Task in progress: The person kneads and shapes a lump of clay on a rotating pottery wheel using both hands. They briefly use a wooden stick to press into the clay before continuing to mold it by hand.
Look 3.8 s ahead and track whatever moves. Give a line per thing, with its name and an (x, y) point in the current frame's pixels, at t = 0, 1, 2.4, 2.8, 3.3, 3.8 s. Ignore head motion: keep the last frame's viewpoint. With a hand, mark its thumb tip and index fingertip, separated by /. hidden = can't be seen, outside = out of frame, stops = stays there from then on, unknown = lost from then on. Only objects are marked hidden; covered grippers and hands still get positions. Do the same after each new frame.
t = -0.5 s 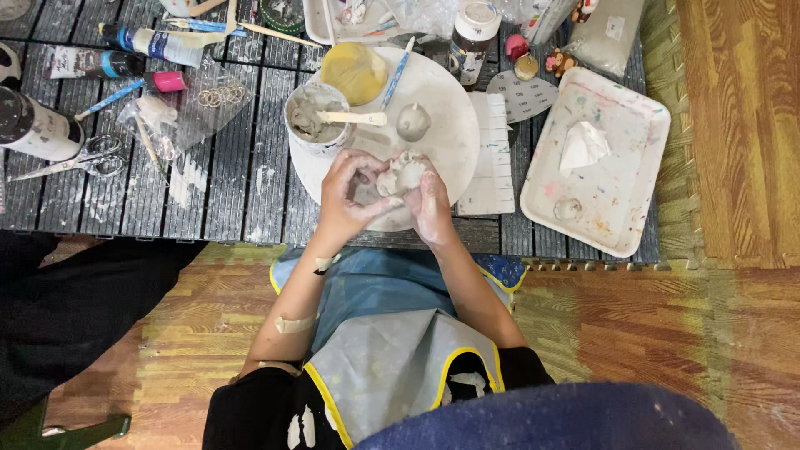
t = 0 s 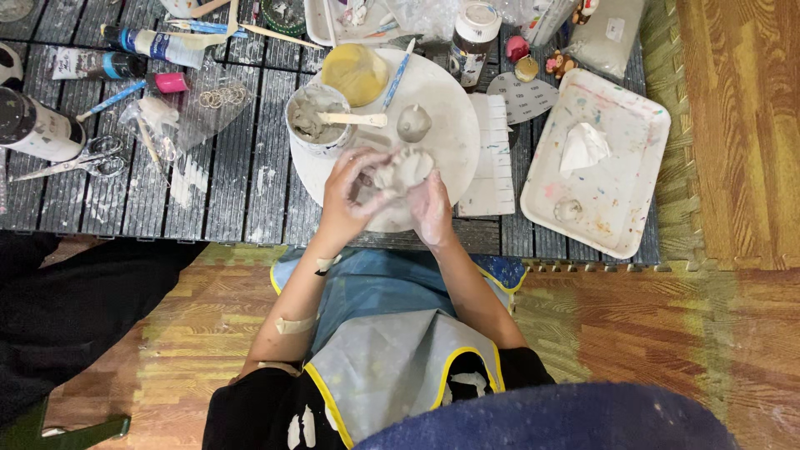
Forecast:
lump of grey clay: (404, 170) (385, 169) (387, 174) (390, 178) (396, 183) (358, 177)
left hand: (398, 193)/(384, 156) (389, 197)/(360, 142) (383, 186)/(370, 157) (385, 192)/(384, 163) (390, 193)/(387, 174) (340, 163)/(353, 153)
right hand: (436, 169)/(406, 149) (397, 186)/(409, 156) (405, 177)/(399, 154) (390, 188)/(402, 172) (405, 174)/(410, 176) (440, 183)/(444, 166)

